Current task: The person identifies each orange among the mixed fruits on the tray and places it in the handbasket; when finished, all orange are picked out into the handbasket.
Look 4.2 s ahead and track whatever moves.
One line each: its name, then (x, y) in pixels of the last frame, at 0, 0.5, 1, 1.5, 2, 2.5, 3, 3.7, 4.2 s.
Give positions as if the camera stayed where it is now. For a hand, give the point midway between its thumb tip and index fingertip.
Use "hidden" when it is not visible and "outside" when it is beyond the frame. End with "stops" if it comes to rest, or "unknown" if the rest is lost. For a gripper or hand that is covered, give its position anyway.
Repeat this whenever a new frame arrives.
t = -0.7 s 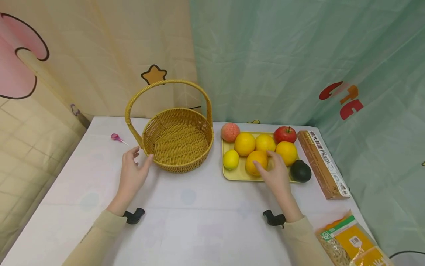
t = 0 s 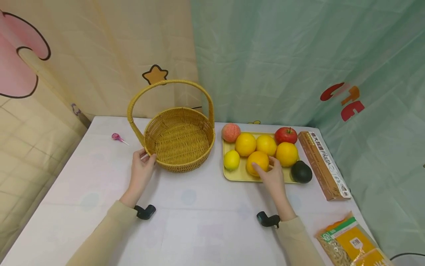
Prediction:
orange: (258, 164) (257, 166) (234, 152) (186, 142) (170, 145) stops
right hand: (262, 161) (261, 161) (236, 149) (184, 140) (166, 145) (163, 146) (175, 138) (237, 131) (247, 136)

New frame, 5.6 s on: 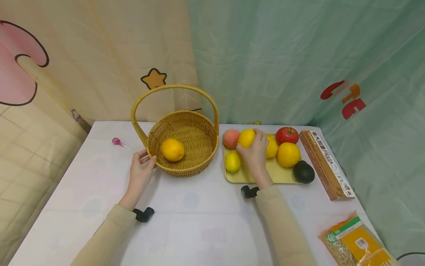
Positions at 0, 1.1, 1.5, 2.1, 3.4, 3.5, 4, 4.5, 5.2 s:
orange: (248, 140) (188, 156) (180, 160) (178, 160) (182, 159) stops
orange: (268, 146) (268, 146) (268, 146) (268, 146) (268, 146) (268, 146) (268, 146) (264, 147) (257, 148)
right hand: (245, 137) (183, 155) (177, 159) (172, 160) (224, 137) (233, 137) (261, 134) (261, 139) (256, 143)

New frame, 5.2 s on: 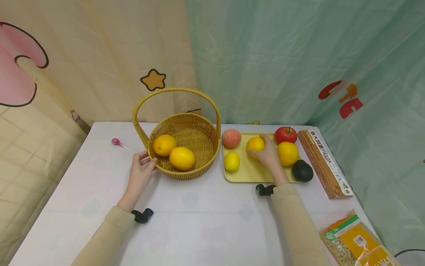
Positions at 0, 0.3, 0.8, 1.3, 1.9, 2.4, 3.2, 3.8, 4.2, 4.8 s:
orange: (256, 148) (257, 148) (248, 141) (222, 140) (198, 137) (193, 137) stops
right hand: (256, 143) (256, 144) (247, 138) (220, 137) (196, 133) (190, 133) (190, 133) (216, 143) (250, 146) (288, 146)

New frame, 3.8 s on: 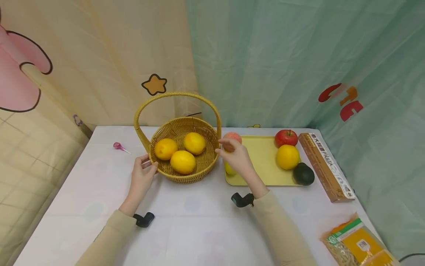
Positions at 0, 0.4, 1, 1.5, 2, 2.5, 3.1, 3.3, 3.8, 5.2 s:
orange: (288, 157) (288, 157) (288, 157) (288, 157) (287, 157) (287, 157) (277, 154) (265, 149) (218, 143) (203, 151)
right hand: (216, 146) (251, 148) (289, 148) (296, 148) (292, 150) (290, 153) (279, 152) (268, 148) (218, 142) (200, 147)

